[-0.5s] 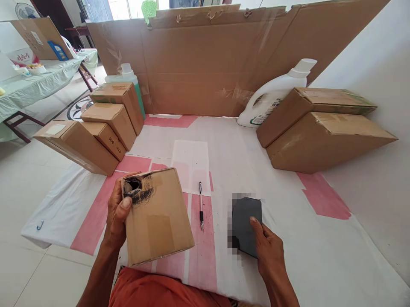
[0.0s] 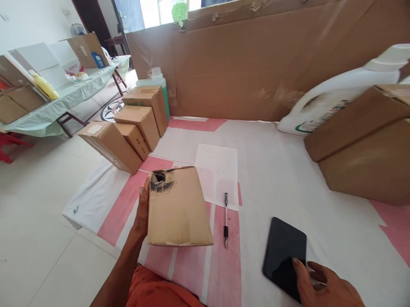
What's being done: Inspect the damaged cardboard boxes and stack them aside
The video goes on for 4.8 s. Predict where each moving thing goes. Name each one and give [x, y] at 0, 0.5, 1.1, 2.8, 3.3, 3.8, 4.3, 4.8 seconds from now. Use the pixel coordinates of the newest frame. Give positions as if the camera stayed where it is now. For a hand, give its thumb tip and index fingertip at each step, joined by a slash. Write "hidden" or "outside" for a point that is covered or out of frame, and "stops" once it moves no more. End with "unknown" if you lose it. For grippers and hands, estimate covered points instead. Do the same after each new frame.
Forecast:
plain cardboard box with a blackened corner hole: [181, 215] [180, 207] [135, 207] hidden hidden [98, 168] stops
taped cardboard box with a scribbled corner: [372, 166] [372, 166] [372, 166] hidden outside [172, 169] [173, 194] [179, 203]
right hand: [293, 251]/[300, 257] [190, 225]/[190, 211] [168, 218]/[164, 220] unknown

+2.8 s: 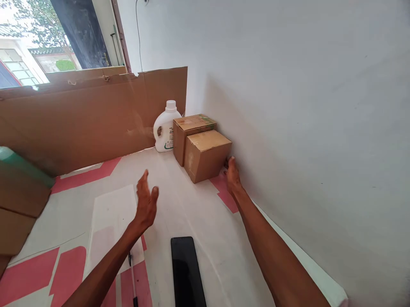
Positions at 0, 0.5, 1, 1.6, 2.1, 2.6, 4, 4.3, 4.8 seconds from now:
taped cardboard box with a scribbled corner: hidden [198, 162] outside outside hidden hidden hidden hidden hidden
left hand: [157, 186]/[148, 170] [165, 156]/[180, 155] outside outside outside outside outside outside outside

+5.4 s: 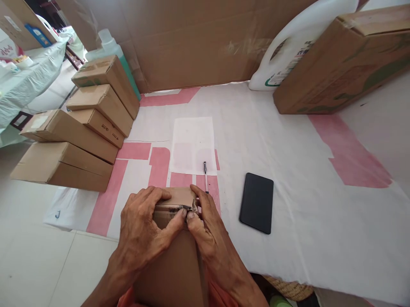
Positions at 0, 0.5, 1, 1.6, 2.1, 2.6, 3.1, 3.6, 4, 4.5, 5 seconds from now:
taped cardboard box with a scribbled corner: [173, 254] [168, 250] [170, 251] [173, 252] [171, 244] [170, 244] [168, 249] [168, 251] [156, 251] [152, 253] [156, 250]
clear pen with black grip: [206, 177] [204, 180] [233, 213] [229, 218] [217, 192] [196, 180] stops
black smartphone: [257, 202] [257, 202] [257, 202] [257, 202] [257, 202] [257, 199] [256, 205] [208, 224] [175, 246] [178, 250] [182, 241]
left hand: [174, 207]/[171, 201] [174, 216]/[172, 193] [178, 212]/[174, 191] [179, 210]/[174, 191] [174, 205]/[169, 189] [172, 203]/[168, 189] [169, 204]/[164, 192] [170, 204]/[166, 192] [166, 203]/[170, 191] [166, 203]/[169, 191] [162, 199]/[164, 193]
right hand: [188, 208]/[189, 185] [205, 188]/[208, 193] [208, 204]/[201, 200] [213, 214]/[208, 221] [215, 197]/[222, 208] [246, 208]/[262, 210] [248, 208]/[246, 212] [266, 217]/[196, 222] [211, 232]/[170, 246] [207, 235]/[187, 239] [211, 225]/[174, 230]

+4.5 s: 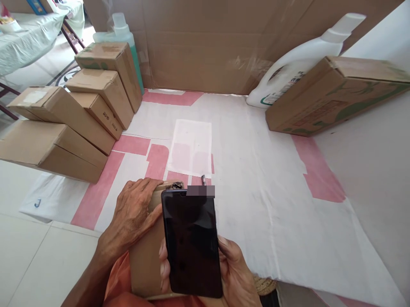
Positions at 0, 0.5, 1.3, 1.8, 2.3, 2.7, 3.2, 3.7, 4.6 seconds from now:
taped cardboard box with a scribbled corner: [147, 247] [152, 245] [155, 245] [163, 244] [165, 242] [165, 242] [164, 238] [167, 228] [132, 196]
black smartphone: [192, 243] [196, 235] [205, 238] [229, 233] [240, 224] [245, 220] [241, 220] stops
left hand: [164, 199]/[168, 188] [161, 195]/[163, 189] [168, 196]/[166, 186] [169, 197]/[164, 186] [169, 197]/[165, 185] [169, 196]/[165, 184] [165, 193]/[161, 175] [126, 214]/[141, 195] [61, 229]/[89, 196]
right hand: [210, 231]/[190, 234] [213, 222]/[177, 225] [222, 220]/[178, 229] [254, 219]/[207, 221] unknown

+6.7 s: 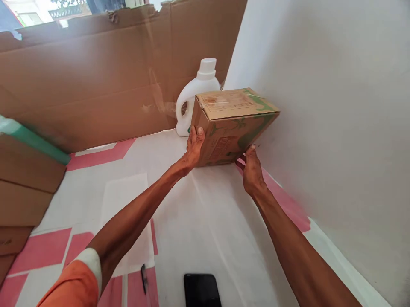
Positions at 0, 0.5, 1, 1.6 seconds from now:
cardboard box with green print: [232, 126] outside outside outside
left hand: [201, 128]/[207, 121] outside outside/[38, 278] outside

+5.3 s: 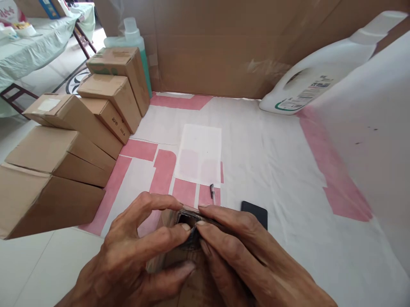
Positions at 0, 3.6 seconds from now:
cardboard box with green print: [186, 264] outside
clear pen with black grip: [213, 194] [231, 189]
left hand: [180, 248]/[189, 232] outside/[188, 232]
right hand: [213, 243]/[193, 226] [226, 192]/[228, 196]

